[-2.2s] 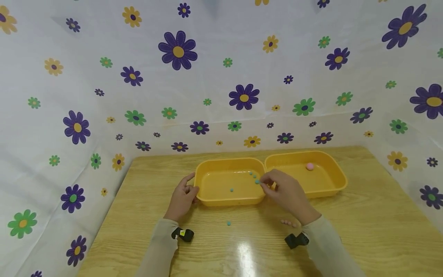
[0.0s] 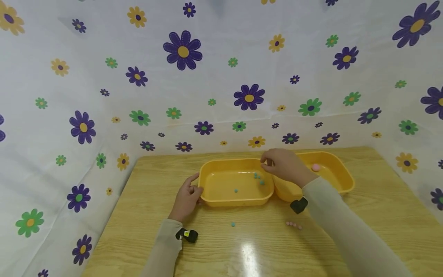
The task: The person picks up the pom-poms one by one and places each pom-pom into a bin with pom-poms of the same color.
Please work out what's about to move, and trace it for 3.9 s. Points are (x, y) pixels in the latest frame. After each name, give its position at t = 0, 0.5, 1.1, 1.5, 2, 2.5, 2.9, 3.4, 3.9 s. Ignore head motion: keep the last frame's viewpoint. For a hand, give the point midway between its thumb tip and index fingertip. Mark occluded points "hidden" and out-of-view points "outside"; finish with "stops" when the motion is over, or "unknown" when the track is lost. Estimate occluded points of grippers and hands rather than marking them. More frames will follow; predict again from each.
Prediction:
right hand: (261, 166) (274, 180) (273, 185) (260, 195) (237, 219) (235, 226) (238, 228) (240, 224) (247, 209)

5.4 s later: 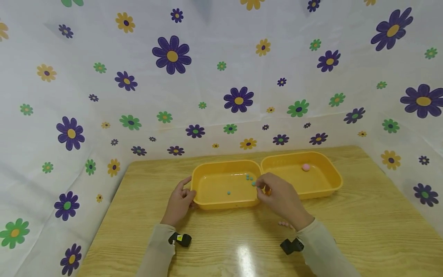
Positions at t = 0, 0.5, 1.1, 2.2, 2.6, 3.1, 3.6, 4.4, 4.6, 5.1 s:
yellow plastic bin: (227, 185) (227, 185) (227, 185) (227, 185) (227, 185) (227, 185) (228, 184) (221, 185) (216, 183) (206, 182)
small teal pom-pom: (254, 184) (254, 184) hidden hidden (255, 175) stops
left hand: (196, 182) (196, 182) (196, 182) (196, 182) (196, 182) (196, 181) (196, 178) (189, 178) (184, 178) (175, 177)
right hand: (258, 187) (256, 188) (256, 180) (251, 177) (256, 171) (272, 170) (277, 179) (279, 186) stops

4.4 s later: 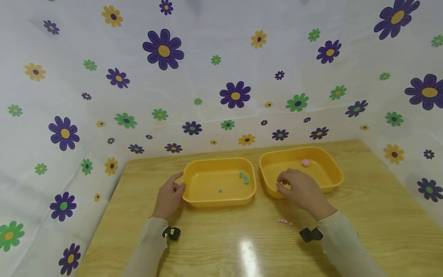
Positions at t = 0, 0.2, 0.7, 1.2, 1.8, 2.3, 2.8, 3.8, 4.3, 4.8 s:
yellow plastic bin: (219, 182) (213, 181) (204, 180) stops
yellow plastic bin: (301, 172) (301, 172) (301, 172) (302, 171) (295, 174) (285, 178) (282, 181) stops
left hand: (186, 176) (182, 176) (173, 175) (172, 174) (233, 191) (248, 198) stops
right hand: (278, 183) (279, 184) (279, 185) (279, 188) (270, 195) (257, 200) (274, 201) (297, 222) (288, 220) (284, 200)

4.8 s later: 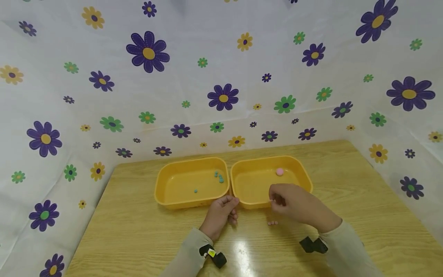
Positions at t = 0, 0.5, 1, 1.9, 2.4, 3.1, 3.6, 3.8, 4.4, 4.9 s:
right hand: (272, 202) (279, 182) (279, 180) (278, 183) (275, 175) (259, 171) (258, 176) (258, 175) (271, 180) (271, 186)

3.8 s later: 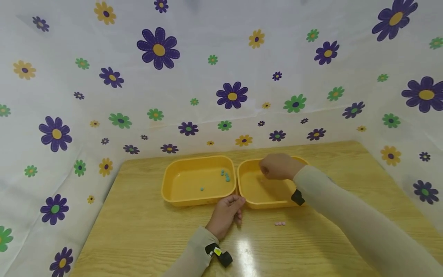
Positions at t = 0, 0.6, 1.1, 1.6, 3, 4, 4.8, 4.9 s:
right hand: (266, 174) (280, 181) (279, 187) (280, 195) (280, 222) stops

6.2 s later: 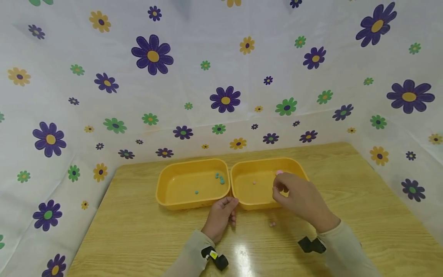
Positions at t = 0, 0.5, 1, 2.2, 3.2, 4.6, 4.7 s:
small pink pom-pom: hidden (282, 177) (283, 177) (282, 178) hidden (256, 181) (256, 181)
right hand: (275, 190) (282, 178) (283, 177) (282, 179) (275, 156) (258, 173) (261, 173)

